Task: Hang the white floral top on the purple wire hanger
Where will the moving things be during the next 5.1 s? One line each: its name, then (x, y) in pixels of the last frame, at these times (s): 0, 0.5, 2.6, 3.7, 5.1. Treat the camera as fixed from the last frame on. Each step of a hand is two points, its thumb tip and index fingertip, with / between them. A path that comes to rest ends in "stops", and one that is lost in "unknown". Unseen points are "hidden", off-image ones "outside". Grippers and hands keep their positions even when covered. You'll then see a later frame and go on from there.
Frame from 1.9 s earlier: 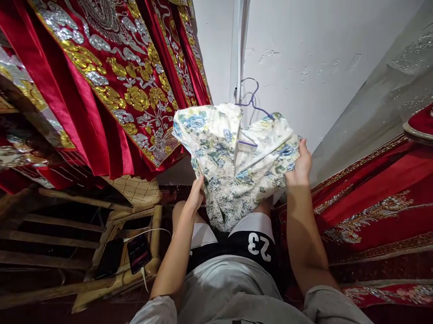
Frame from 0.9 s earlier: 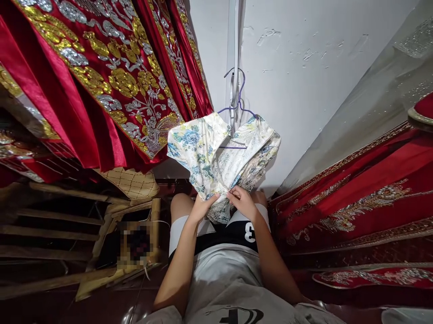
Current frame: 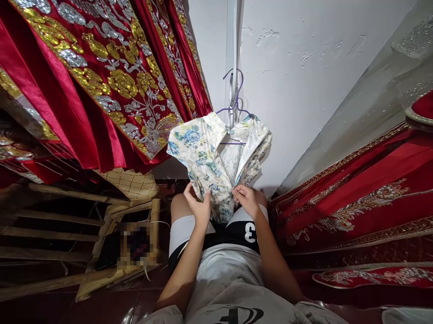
white floral top: (219, 166) (234, 160) (233, 199) (227, 177) (249, 156)
purple wire hanger: (233, 121) (233, 121) (233, 121) (233, 121) (266, 101)
left hand: (210, 190)/(196, 183) (229, 196)/(230, 199) (232, 170)/(237, 158) (203, 138)/(210, 129) (216, 101)/(213, 107)
right hand: (231, 190)/(234, 196) (233, 174)/(235, 181) (230, 176)/(227, 181) (256, 150)/(254, 156) (337, 130)/(314, 122)

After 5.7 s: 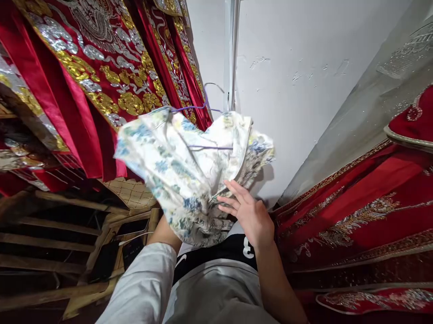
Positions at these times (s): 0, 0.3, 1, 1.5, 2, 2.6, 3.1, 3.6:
white floral top: (193, 176) (213, 178) (217, 178) (228, 170) (224, 172) (218, 170) (240, 188) (231, 213)
purple wire hanger: (205, 121) (226, 133) (225, 133) (225, 133) (225, 133) (224, 132) (214, 131) (214, 131)
right hand: (258, 198)/(231, 183) (237, 197)/(228, 201) (223, 205)/(225, 214) (226, 192)/(227, 202) (233, 141)/(231, 152) (230, 182)/(230, 189) (227, 200)/(228, 212) (220, 190)/(223, 191)

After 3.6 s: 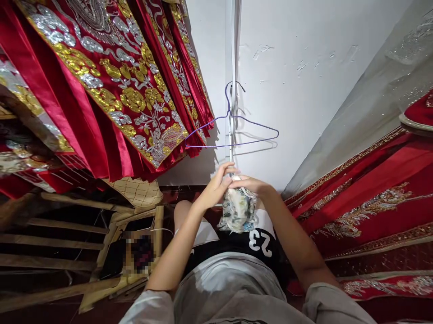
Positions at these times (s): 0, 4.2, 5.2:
white floral top: (237, 207) (229, 161) (221, 170)
purple wire hanger: (230, 127) (249, 112) (234, 125)
left hand: (232, 178)/(237, 168) (205, 173)/(206, 169) (218, 201)/(207, 193)
right hand: (226, 185)/(228, 186) (296, 135)/(290, 143) (233, 194)/(236, 204)

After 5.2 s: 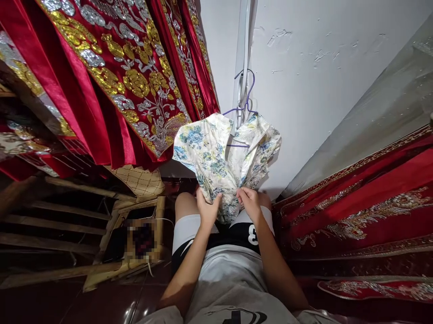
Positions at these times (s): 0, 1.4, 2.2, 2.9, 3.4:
white floral top: (225, 165) (237, 164) (238, 161) (236, 185) (235, 199)
left hand: (221, 195)/(209, 187) (245, 128)/(245, 132) (200, 110)/(201, 114) (211, 167)/(211, 172) (233, 186)/(235, 190)
right hand: (236, 189)/(238, 199) (244, 130)/(245, 138) (239, 152)/(243, 159) (240, 188)/(243, 197) (239, 179)/(243, 178)

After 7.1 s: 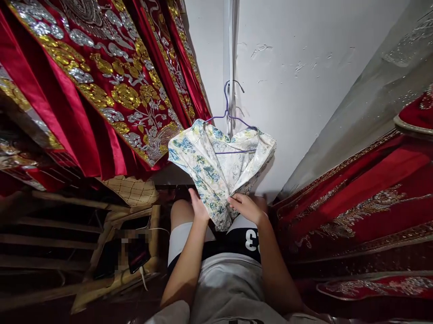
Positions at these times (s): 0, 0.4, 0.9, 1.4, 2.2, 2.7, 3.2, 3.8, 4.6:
white floral top: (220, 173) (219, 172) (223, 168) (230, 165) (225, 163) (228, 176) (227, 205) (222, 189) (225, 183)
left hand: (216, 186)/(221, 184) (211, 195)/(210, 189) (226, 201)/(228, 203) (236, 195)/(236, 195) (189, 119)/(189, 124) (190, 175)/(192, 180) (230, 181)/(232, 182) (203, 191)/(187, 194) (197, 149)/(192, 151)
right hand: (226, 199)/(231, 207) (223, 198)/(224, 204) (227, 189)/(226, 196) (233, 132)/(230, 143) (231, 151)/(235, 160) (232, 185)/(235, 194) unknown

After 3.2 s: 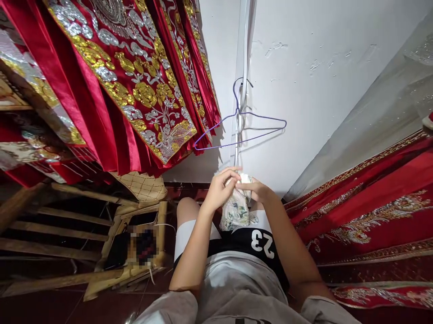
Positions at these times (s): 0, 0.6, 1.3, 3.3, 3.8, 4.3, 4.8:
white floral top: (237, 203) (230, 188) (234, 182) (186, 204) (231, 157) (229, 170) (226, 169)
purple wire hanger: (238, 124) (238, 124) (238, 124) (203, 162) (258, 111) (247, 124) (247, 124)
left hand: (240, 180)/(242, 180) (211, 189)/(196, 192) (207, 147)/(202, 149) unknown

